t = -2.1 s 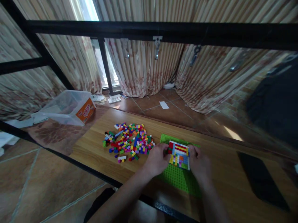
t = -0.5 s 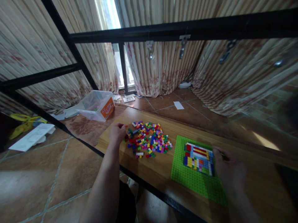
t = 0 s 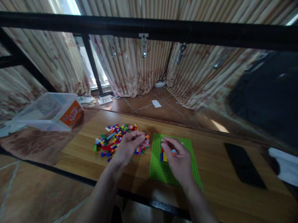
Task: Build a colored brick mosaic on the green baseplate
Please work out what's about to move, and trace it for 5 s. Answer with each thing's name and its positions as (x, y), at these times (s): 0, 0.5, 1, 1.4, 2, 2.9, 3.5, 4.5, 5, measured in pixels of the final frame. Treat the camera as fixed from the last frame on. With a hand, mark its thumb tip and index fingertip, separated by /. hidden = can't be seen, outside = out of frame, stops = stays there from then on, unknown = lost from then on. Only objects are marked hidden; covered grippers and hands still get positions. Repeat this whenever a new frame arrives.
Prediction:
small orange brick: (148, 137) (174, 139) (185, 141) (171, 145) (164, 147) hidden hidden hidden hidden
left hand: (147, 136)/(146, 137) (158, 142)/(156, 142) (156, 145)/(157, 142) (160, 149)/(160, 148) (159, 154)/(166, 150) (160, 156)/(165, 153) (164, 152)/(167, 150) (160, 153)/(164, 148) (161, 154)/(165, 145)
right hand: (165, 144)/(164, 140) (176, 141)/(173, 138) (186, 143)/(183, 141) (175, 146)/(171, 146) (167, 148)/(163, 147) (167, 152)/(164, 148) (176, 151)/(171, 148) (172, 151)/(170, 154) (173, 152)/(169, 153)

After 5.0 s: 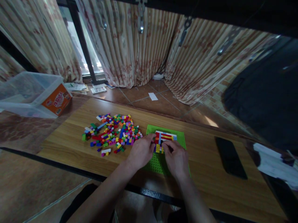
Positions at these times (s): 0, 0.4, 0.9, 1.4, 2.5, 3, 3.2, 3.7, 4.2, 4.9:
lime green brick: (84, 138) (84, 138) (84, 138) hidden (143, 143) (148, 144) (148, 141) (147, 140) (143, 136) (147, 142)
left hand: (153, 145)/(158, 137) (155, 150)/(164, 144) (158, 152)/(162, 146) (88, 131)/(82, 128) (147, 148)/(148, 145) (149, 147)/(153, 147) (149, 145)/(150, 142) (150, 145)/(150, 141) (147, 139)/(143, 135) (151, 143)/(148, 140)
right hand: (165, 144)/(161, 145) (164, 143)/(161, 145) (164, 145)/(162, 145) (165, 146)/(165, 145) (144, 146)/(142, 142) (151, 143)/(146, 144) (151, 142)/(146, 141) (151, 143)/(149, 140) (164, 140)/(162, 138) (165, 144)/(160, 138)

